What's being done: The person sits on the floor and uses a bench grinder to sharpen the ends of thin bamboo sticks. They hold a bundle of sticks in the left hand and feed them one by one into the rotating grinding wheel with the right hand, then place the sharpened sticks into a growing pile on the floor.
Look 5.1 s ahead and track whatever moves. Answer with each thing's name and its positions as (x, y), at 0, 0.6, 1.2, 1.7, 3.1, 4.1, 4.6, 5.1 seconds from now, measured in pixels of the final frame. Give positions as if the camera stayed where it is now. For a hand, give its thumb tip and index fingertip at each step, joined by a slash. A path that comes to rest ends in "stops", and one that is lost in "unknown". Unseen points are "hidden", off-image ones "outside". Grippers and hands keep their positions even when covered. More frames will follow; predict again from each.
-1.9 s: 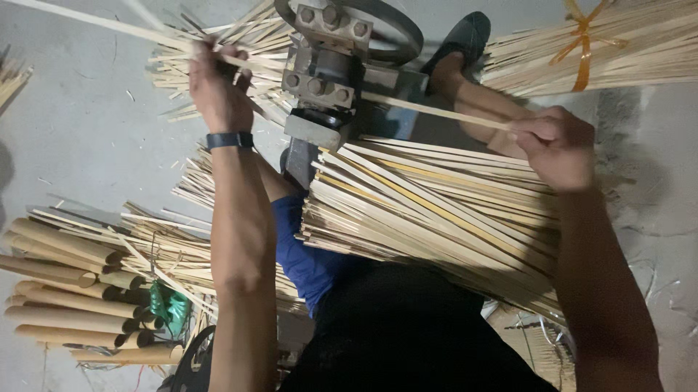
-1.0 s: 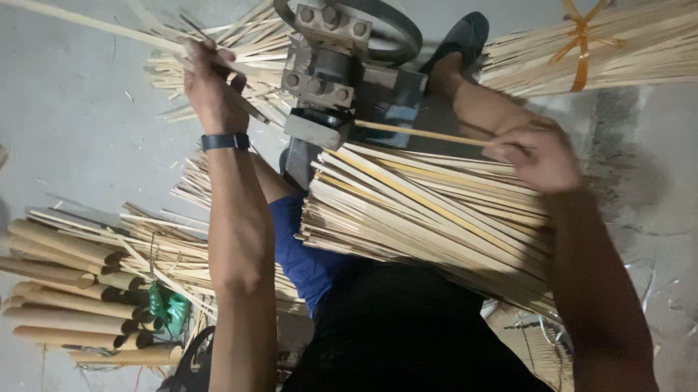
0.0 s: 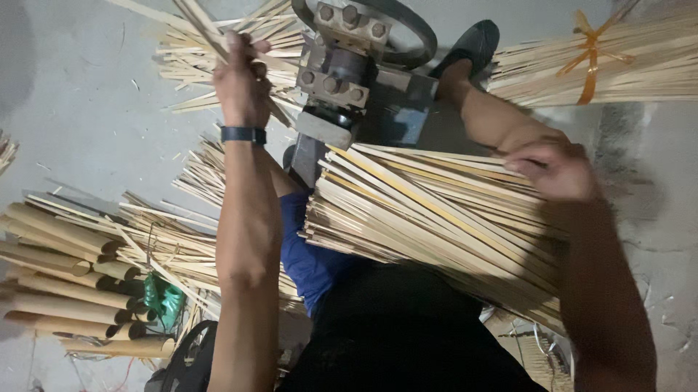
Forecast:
handheld bundle of bamboo strips: (227, 52) (239, 59) (215, 53) (241, 57) (238, 45) (238, 46) (233, 46) (217, 46)
thin bamboo strip: (485, 159) (449, 121) (134, 23) hidden hidden hidden hidden hidden
thin bamboo strip: hidden hidden (492, 156) (432, 120) hidden hidden hidden hidden
thin bamboo strip: hidden hidden hidden hidden hidden (454, 123) (177, 23) hidden
thin bamboo strip: hidden hidden hidden hidden hidden hidden (471, 168) (514, 135)
left hand: (226, 34)/(244, 40) (257, 42)/(268, 57) (210, 37)/(232, 45) (258, 44)/(268, 57) (244, 36)/(261, 45) (261, 37)/(269, 51) (246, 30)/(258, 41) (221, 28)/(240, 37)
right hand: (509, 165)/(509, 158) (492, 158)/(499, 152) (519, 163)/(524, 161) (471, 157)/(486, 142) (459, 170)/(464, 165) (468, 141)/(474, 125) (444, 163)/(445, 160) (483, 133)/(489, 128)

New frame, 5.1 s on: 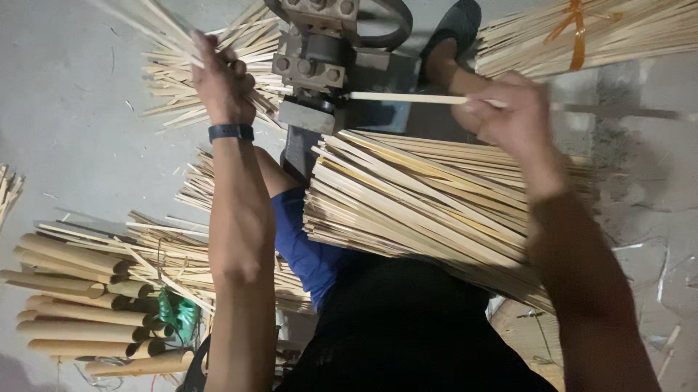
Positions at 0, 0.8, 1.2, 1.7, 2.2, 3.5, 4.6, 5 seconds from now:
handheld bundle of bamboo strips: (196, 52) (222, 53) (198, 55) (223, 55) (202, 57) (222, 54) (209, 54) (217, 54)
thin bamboo strip: (502, 103) (232, 49) hidden hidden hidden hidden hidden hidden
thin bamboo strip: hidden (457, 144) (508, 100) (270, 65) hidden hidden hidden hidden
thin bamboo strip: hidden hidden hidden (454, 146) (504, 108) (184, 33) hidden hidden
yellowish bamboo strip: hidden hidden hidden hidden (504, 112) (473, 133) (168, 33) hidden
thin bamboo strip: hidden hidden hidden hidden hidden hidden (489, 122) (409, 89)
left hand: (197, 33)/(218, 41) (228, 32)/(241, 45) (191, 34)/(214, 42) (229, 32)/(236, 44) (192, 33)/(212, 36) (228, 32)/(237, 45) (206, 28)/(221, 35) (227, 30)/(233, 43)
right hand: (470, 105)/(475, 100) (435, 139)/(432, 135) (475, 97)/(471, 91) (424, 140)/(423, 139) (483, 100)/(480, 100) (460, 129)/(458, 123) (478, 120)/(472, 117) (431, 117)/(430, 106)

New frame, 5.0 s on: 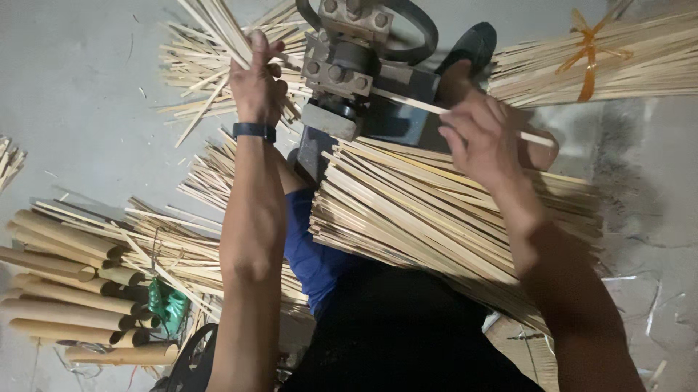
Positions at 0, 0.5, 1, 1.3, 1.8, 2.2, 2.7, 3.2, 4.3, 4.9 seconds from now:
handheld bundle of bamboo strips: (242, 54) (231, 53) (246, 53) (244, 52) (211, 46) (247, 50) (212, 52) (244, 48) (247, 51) (212, 43)
thin bamboo strip: (425, 107) (180, 26) hidden hidden hidden hidden hidden hidden hidden hidden
thin bamboo strip: hidden (493, 152) (444, 114) (288, 67) hidden hidden hidden hidden hidden hidden
thin bamboo strip: hidden (504, 152) (504, 143) (501, 143) (494, 127) (270, 54) hidden hidden hidden hidden
yellow bamboo strip: hidden hidden hidden hidden hidden (473, 166) (510, 138) (377, 91) hidden hidden
left hand: (255, 33)/(258, 45) (235, 28)/(242, 36) (260, 36)/(261, 42) (258, 34)/(257, 40) (215, 20)/(225, 37) (263, 31)/(263, 40) (221, 30)/(229, 47) (270, 36)/(266, 41) (270, 36)/(269, 45) (225, 22)/(231, 40)
right hand: (444, 136)/(444, 126) (474, 153)/(474, 147) (460, 134)/(465, 110) (481, 152)/(477, 140) (471, 125)/(468, 117) (456, 165)/(456, 157) (520, 138)/(523, 132) (449, 146)/(449, 132) (445, 152)/(443, 151) (491, 149)/(489, 149)

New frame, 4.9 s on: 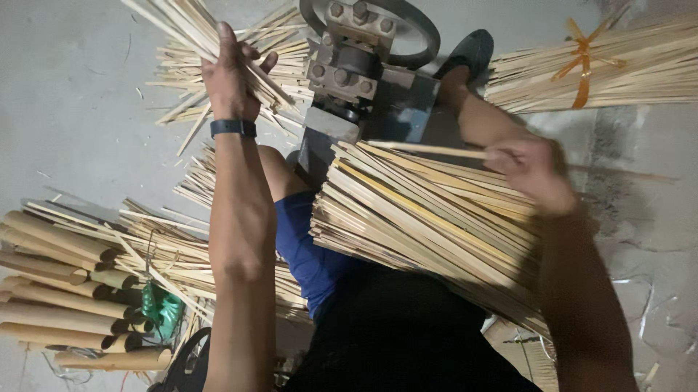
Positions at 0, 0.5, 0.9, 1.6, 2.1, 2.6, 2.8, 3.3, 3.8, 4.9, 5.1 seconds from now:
handheld bundle of bamboo strips: (213, 46) (237, 55) (239, 54) (167, 65) (240, 56) (240, 56) (242, 54) (223, 52) (255, 54) (248, 50) (243, 52)
thin bamboo strip: (518, 160) (434, 113) (220, 34) hidden hidden hidden hidden hidden hidden hidden hidden
thin bamboo strip: hidden hidden (469, 174) (508, 135) (518, 128) (284, 66) hidden hidden hidden hidden hidden
thin bamboo strip: hidden hidden hidden hidden hidden (469, 171) (483, 174) (501, 127) (305, 72) hidden hidden
thin bamboo strip: hidden hidden hidden hidden hidden hidden hidden hidden (483, 165) (394, 99) (280, 62)
left hand: (226, 25)/(232, 43) (270, 47)/(245, 60) (258, 38)/(269, 50) (185, 46)/(186, 58) (275, 47)/(264, 47) (265, 36)/(272, 45) (259, 32)/(270, 46) (250, 39)/(249, 37) (277, 39)/(284, 49) (276, 42)/(271, 42) (267, 40)/(266, 40)
right hand: (488, 154)/(486, 154) (456, 125)/(458, 111) (448, 168)/(445, 162) (515, 141)/(516, 139) (487, 122)/(489, 120) (450, 164)/(445, 164) (462, 167)/(459, 164) (505, 132)/(501, 124) (453, 157)/(453, 152) (437, 152)/(438, 143) (444, 170)/(442, 164)

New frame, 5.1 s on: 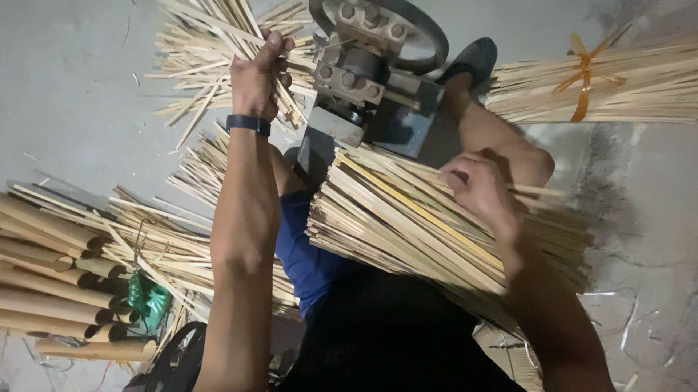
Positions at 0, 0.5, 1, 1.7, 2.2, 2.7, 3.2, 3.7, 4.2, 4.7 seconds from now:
handheld bundle of bamboo strips: (249, 46) (221, 43) (254, 58) (219, 51) (252, 61) (238, 55) (228, 55) (251, 56) (236, 53) (253, 59)
thin bamboo strip: hidden (519, 153) (422, 118) hidden hidden hidden hidden hidden hidden hidden
thin bamboo strip: hidden hidden hidden (517, 147) (444, 122) hidden hidden hidden hidden hidden
thin bamboo strip: hidden hidden hidden hidden hidden (521, 164) (539, 163) (385, 102) hidden hidden
thin bamboo strip: hidden hidden hidden hidden hidden hidden hidden hidden (533, 161) (318, 72)
left hand: (274, 36)/(272, 35) (242, 24)/(254, 42) (282, 48)/(278, 45) (234, 30)/(246, 44) (278, 53)/(277, 46) (246, 33)/(261, 43) (243, 37)/(252, 51) (278, 44)/(282, 45) (237, 32)/(250, 37) (272, 41)/(278, 42)
right hand: (443, 176)/(441, 170) (489, 145)/(493, 144) (444, 148)/(445, 145) (495, 141)/(481, 137) (443, 154)/(438, 143) (506, 158)/(503, 159) (527, 163)/(529, 160) (453, 162)/(455, 155) (483, 144)/(478, 138) (451, 171)/(452, 170)

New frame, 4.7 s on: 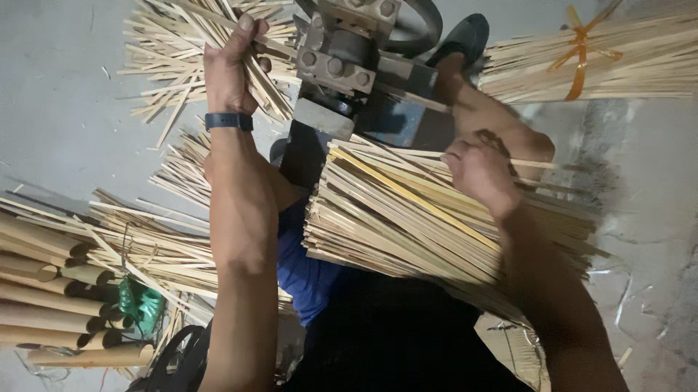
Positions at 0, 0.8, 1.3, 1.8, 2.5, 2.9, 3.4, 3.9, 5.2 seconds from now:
handheld bundle of bamboo strips: (227, 44) (227, 40) (207, 41) (227, 42) (192, 40) (233, 44) (224, 43) (220, 42) (195, 47)
thin bamboo strip: hidden hidden (510, 140) (384, 89) hidden hidden hidden hidden hidden
thin bamboo strip: hidden hidden hidden hidden (505, 137) (414, 96) hidden hidden hidden
thin bamboo strip: hidden hidden hidden hidden hidden hidden (479, 154) (492, 120) hidden
left hand: (246, 22)/(254, 23) (245, 23)/(252, 21) (213, 13)/(230, 23) (255, 26)/(258, 24) (198, 12)/(218, 26) (257, 26)/(254, 19) (222, 15)/(235, 20) (240, 23)/(239, 21) (191, 21)/(212, 35)
right hand: (445, 156)/(446, 155) (441, 150)/(442, 141) (508, 134)/(505, 139) (440, 154)/(440, 147) (490, 131)/(503, 138) (457, 132)/(465, 122) (469, 153)/(473, 155) (509, 117)/(513, 128) (444, 123)/(445, 112)

